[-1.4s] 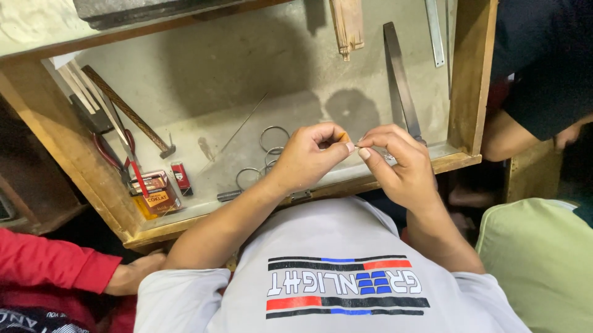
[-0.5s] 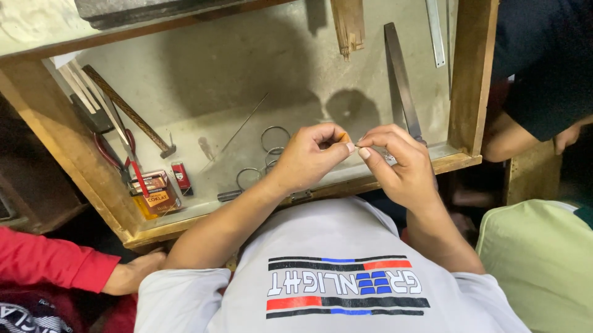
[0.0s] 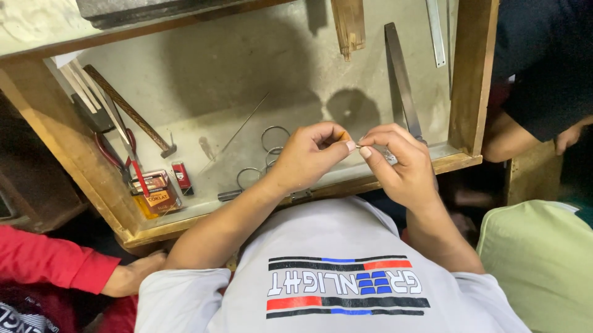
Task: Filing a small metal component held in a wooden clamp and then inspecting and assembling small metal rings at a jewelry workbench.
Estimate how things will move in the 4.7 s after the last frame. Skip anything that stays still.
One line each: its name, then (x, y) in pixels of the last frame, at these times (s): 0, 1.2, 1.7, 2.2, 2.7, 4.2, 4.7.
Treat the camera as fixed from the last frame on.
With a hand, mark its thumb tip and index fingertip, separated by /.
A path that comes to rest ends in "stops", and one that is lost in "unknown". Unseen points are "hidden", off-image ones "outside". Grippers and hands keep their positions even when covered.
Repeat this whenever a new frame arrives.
thin metal bangle ring: (359, 149) (358, 148) (358, 148) (357, 148) (367, 165) (373, 173) (372, 167)
left hand: (349, 145)/(349, 147) (349, 145)/(350, 148) (350, 144)/(350, 147) (347, 145)/(353, 147) (357, 166)/(359, 172) (366, 180)/(372, 181) (364, 172)/(374, 170)
right hand: (364, 147)/(361, 145) (365, 146)/(361, 144) (364, 145)/(361, 144) (368, 147)/(365, 143) (382, 170)/(382, 160) (396, 178)/(391, 169) (392, 167)/(389, 160)

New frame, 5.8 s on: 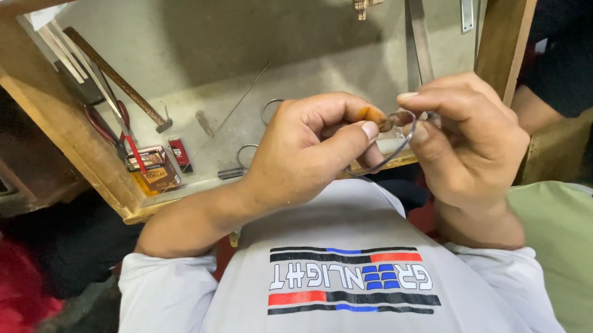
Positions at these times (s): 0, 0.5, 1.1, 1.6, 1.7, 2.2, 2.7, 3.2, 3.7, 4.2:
thin metal bangle ring: (382, 144) (387, 152) (385, 153) (386, 152) (386, 153) (387, 158) (385, 157) (379, 120) (362, 34) (367, 12)
long flat metal file: (423, 61) (423, 61) (423, 61) (423, 61) (423, 61) (423, 61) (423, 61) (423, 61) (423, 61) (439, 59)
left hand: (370, 128)/(386, 130) (373, 137)/(388, 137) (374, 138)/(387, 141) (372, 140)/(385, 143) (372, 140)/(388, 144) (374, 143)/(390, 146) (373, 142)/(388, 146) (355, 99)/(367, 84) (352, 28)/(347, 19) (350, 22)/(348, 24)
right hand: (415, 123)/(406, 99) (407, 126)/(403, 118) (407, 128)/(404, 119) (408, 132)/(398, 121) (409, 134)/(401, 122) (410, 135)/(404, 126) (407, 132)/(402, 127) (433, 102)/(417, 76) (388, 27)/(395, 16) (427, 141)/(448, 96)

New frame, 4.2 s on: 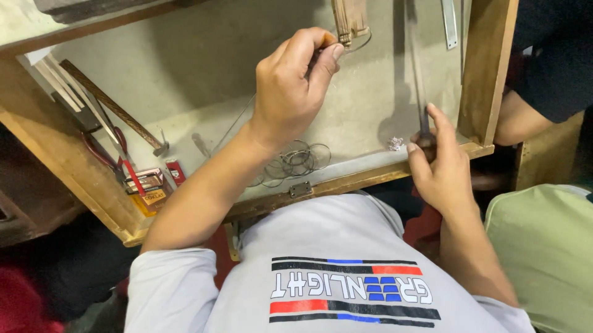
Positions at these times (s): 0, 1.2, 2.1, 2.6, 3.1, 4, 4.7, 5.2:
thin metal bangle ring: (348, 39) (342, 42) (343, 41) (343, 42) (349, 41) (390, 158) (382, 167) (380, 173)
long flat metal file: (418, 77) (356, 76) (355, 70) (354, 67) (442, 71) (423, 92) stops
left hand: (334, 48)/(332, 50) (337, 45)/(326, 52) (337, 45)/(326, 54) (336, 44)/(325, 55) (339, 45)/(329, 53) (371, 139)/(371, 148) (362, 176)/(370, 172) (363, 185)/(375, 184)
right hand: (414, 149)/(430, 107) (363, 142)/(370, 109) (358, 137)/(368, 103) (358, 133)/(367, 97) (418, 130)/(451, 84) (446, 142)/(458, 119) (398, 170)/(403, 158) (397, 180)/(399, 167)

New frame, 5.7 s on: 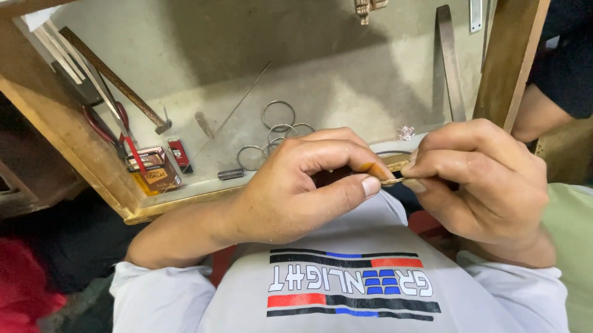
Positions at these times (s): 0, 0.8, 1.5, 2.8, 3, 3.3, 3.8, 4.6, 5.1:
thin metal bangle ring: (392, 167) (393, 166) (382, 176) (379, 172) (379, 172) (380, 171) (375, 163) stops
left hand: (376, 182)/(390, 179) (373, 170)/(384, 163) (367, 151)/(373, 145) (358, 153)/(370, 151) (358, 151)/(369, 152) (359, 151)/(370, 151) (358, 150)/(370, 149) (361, 156)/(367, 158) (359, 149)/(367, 154)
right hand: (413, 173)/(412, 162) (413, 162)/(411, 152) (389, 133)/(396, 140) (392, 135)/(393, 132) (392, 135)/(394, 133) (393, 134)/(393, 131) (389, 134)/(387, 132) (391, 144)/(389, 135) (392, 140)/(393, 134)

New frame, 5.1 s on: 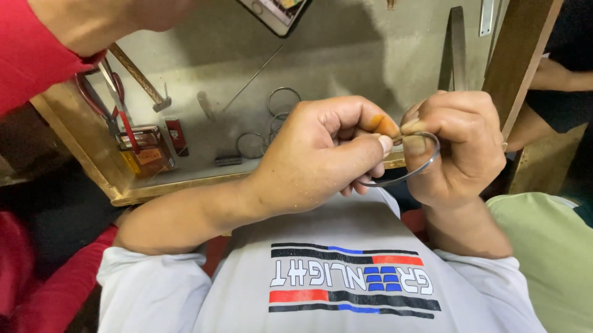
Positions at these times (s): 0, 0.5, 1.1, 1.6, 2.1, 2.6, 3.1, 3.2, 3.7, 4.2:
thin metal bangle ring: (399, 160) (396, 159) (399, 160) (391, 150) (388, 147) (390, 153) stops
left hand: (383, 140)/(391, 146) (377, 142)/(388, 147) (382, 142)/(392, 143) (380, 136)/(388, 139) (378, 123)/(382, 99) (376, 165)/(387, 161) stops
right hand: (420, 132)/(418, 128) (413, 134)/(411, 128) (418, 135)/(413, 125) (411, 129)/(406, 125) (445, 138)/(413, 108) (409, 163)/(406, 148) (412, 165)/(408, 152) stops

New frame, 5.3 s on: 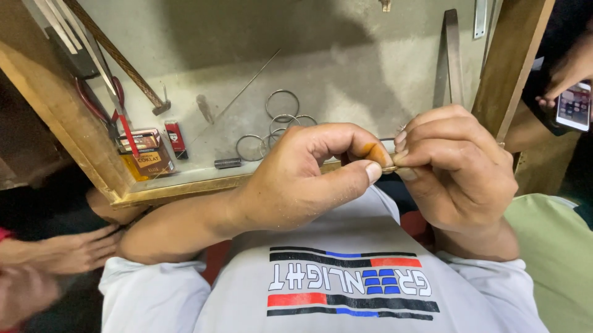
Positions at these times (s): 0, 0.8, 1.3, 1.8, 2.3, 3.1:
thin metal bangle ring: (388, 157) (387, 155) (385, 154) (387, 148) (391, 166) (389, 170)
left hand: (374, 167)/(385, 169) (376, 164)/(385, 164) (375, 157)/(382, 159) (373, 148)/(382, 146) (375, 148)/(388, 155) (377, 152)/(390, 160)
right hand: (405, 165)/(403, 157) (403, 161)/(402, 152) (401, 152)/(400, 144) (403, 140)/(402, 133) (409, 138)/(403, 126) (410, 149)/(404, 139)

